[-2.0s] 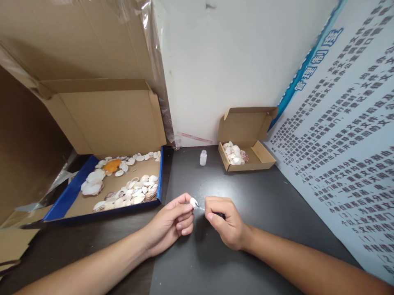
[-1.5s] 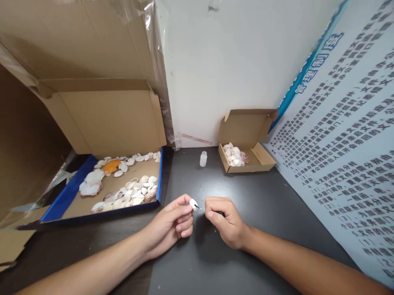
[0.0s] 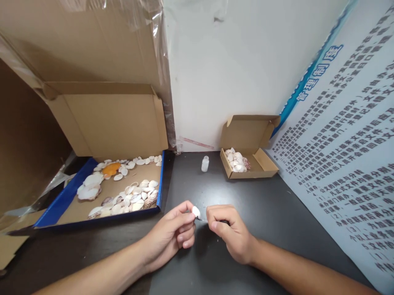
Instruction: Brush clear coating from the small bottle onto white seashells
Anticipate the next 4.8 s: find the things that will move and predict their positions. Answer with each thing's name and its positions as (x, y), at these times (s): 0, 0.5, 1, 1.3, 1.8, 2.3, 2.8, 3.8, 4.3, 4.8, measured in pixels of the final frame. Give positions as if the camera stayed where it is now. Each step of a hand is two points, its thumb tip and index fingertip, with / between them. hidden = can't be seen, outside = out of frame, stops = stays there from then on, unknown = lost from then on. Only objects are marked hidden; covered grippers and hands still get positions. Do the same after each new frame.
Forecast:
small brush with black cap handle: (212, 221) (214, 213) (214, 218) (212, 219) (208, 215) (210, 226) (212, 228) (213, 215) (213, 218) (213, 219)
left hand: (197, 213)/(193, 217) (196, 213)/(192, 217) (196, 215)/(192, 218) (198, 215)/(194, 219) (194, 213)/(190, 218) (197, 219)/(192, 224) (197, 217)/(192, 223) (195, 219)/(190, 224) (122, 202)/(115, 209) (119, 181)/(118, 179)
right hand: (210, 218)/(223, 231) (212, 214)/(225, 226) (210, 216)/(222, 230) (211, 222)/(218, 236) (208, 219)/(211, 227) (209, 237)/(205, 237) (212, 237)/(208, 240) (215, 221)/(209, 218) (214, 223)/(207, 221) (214, 222)/(206, 221)

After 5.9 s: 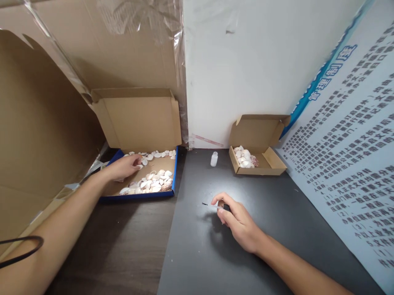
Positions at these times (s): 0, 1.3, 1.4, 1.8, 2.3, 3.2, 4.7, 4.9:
small brush with black cap handle: (217, 206) (228, 195) (227, 195) (253, 183) (251, 184) (249, 184) (251, 184) (250, 181)
small translucent coating bottle: (214, 159) (214, 159) (214, 159) (229, 175) (233, 180) (235, 182) (220, 162) (218, 156)
left hand: (141, 168)/(139, 166) (218, 164)/(211, 156) (220, 165)/(215, 160) (232, 180)/(229, 179) (231, 183)/(226, 181) (231, 184)/(226, 182) (223, 166)/(217, 164) (221, 159)/(217, 158)
right hand: (219, 210)/(212, 208) (230, 198)/(226, 197) (230, 198)/(226, 197) (255, 186)/(255, 190) (256, 188)/(256, 192) (248, 179)/(249, 185) (258, 170)/(256, 183) (255, 173)/(255, 181)

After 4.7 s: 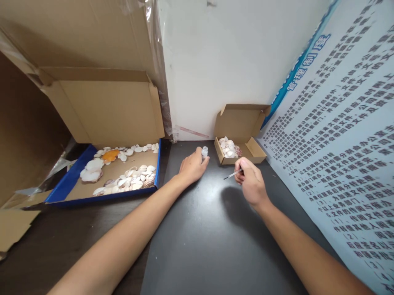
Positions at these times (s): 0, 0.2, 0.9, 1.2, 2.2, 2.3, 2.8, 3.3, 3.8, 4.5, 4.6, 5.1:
small brush with black cap handle: (234, 174) (232, 171) (224, 171) (206, 184) (203, 195) (203, 195) (206, 191) (206, 194) (206, 194) (209, 193) (208, 196) (208, 197)
left hand: (207, 158)/(202, 156) (205, 151)/(202, 150) (197, 170)/(200, 162) (195, 189)/(191, 187) (195, 198)/(188, 200) (194, 199)/(189, 201) (196, 196)/(191, 199) (197, 196)/(192, 200) (196, 196)/(192, 200) (195, 196)/(192, 200) (195, 197)/(191, 200) (197, 198)/(193, 200)
right hand: (240, 159)/(239, 172) (238, 163)/(237, 171) (229, 171)/(223, 171) (212, 186)/(206, 186) (206, 195)/(202, 197) (205, 197)/(202, 198) (210, 193)/(205, 193) (210, 195)/(206, 195) (210, 197)/(204, 197) (212, 190)/(213, 197) (210, 193)/(212, 200) (209, 194)/(212, 201)

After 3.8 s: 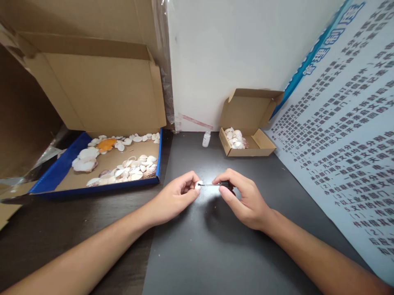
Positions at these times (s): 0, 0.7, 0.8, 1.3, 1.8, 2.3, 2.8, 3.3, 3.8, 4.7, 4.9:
left hand: (204, 187)/(199, 192) (203, 187)/(199, 191) (203, 188)/(198, 192) (206, 190)/(200, 192) (206, 189)/(200, 192) (205, 192)/(199, 194) (203, 194)/(199, 195) (202, 195)/(200, 196) (202, 196)/(198, 197) (207, 194)/(201, 195) (207, 195)/(201, 196)
right hand: (220, 189)/(214, 188) (223, 181)/(224, 188) (222, 184)/(223, 191) (220, 185)/(224, 192) (218, 184)/(222, 190) (221, 183)/(224, 190) (218, 187)/(221, 194) (215, 189)/(220, 194) (215, 190)/(220, 196) (223, 181)/(228, 191) (219, 183)/(224, 191)

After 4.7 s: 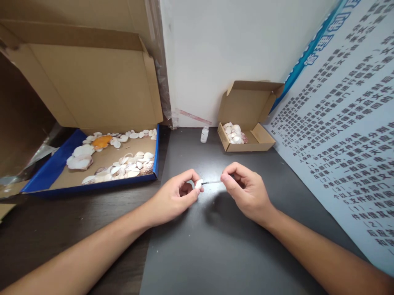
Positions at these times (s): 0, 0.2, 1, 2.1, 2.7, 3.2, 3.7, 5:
small white seashell: (198, 184) (200, 184) (198, 186) (200, 188) (198, 179) stops
left hand: (205, 189)/(199, 191) (204, 190)/(199, 192) (203, 191)/(198, 191) (206, 188)/(200, 191) (202, 177)/(196, 187) (202, 180)/(197, 186) stops
right hand: (221, 176)/(226, 186) (217, 178)/(222, 186) (218, 179)/(222, 186) (216, 180)/(222, 186) (219, 176)/(221, 180) (221, 177)/(221, 184) (225, 180)/(221, 187) (216, 185)/(216, 190)

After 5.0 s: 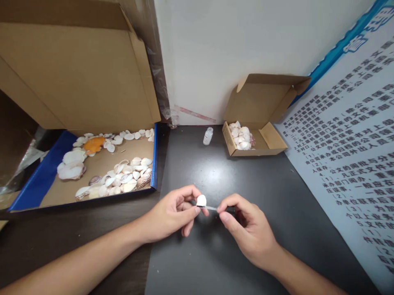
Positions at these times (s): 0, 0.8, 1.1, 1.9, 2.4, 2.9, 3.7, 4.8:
small brush with black cap handle: (217, 209) (222, 202) (219, 211) (220, 210) (220, 207) (225, 201) (223, 201) (225, 203)
left hand: (207, 208)/(200, 208) (208, 212)/(198, 210) (207, 211)/(198, 211) (205, 211)/(198, 213) (207, 212)/(198, 212) (204, 209)/(197, 210) (205, 217)/(195, 215) (205, 215)/(195, 214)
right hand: (221, 210)/(220, 216) (226, 207)/(222, 206) (222, 214)/(219, 216) (222, 214)/(220, 216) (221, 209)/(220, 213) (227, 203)/(225, 210) stops

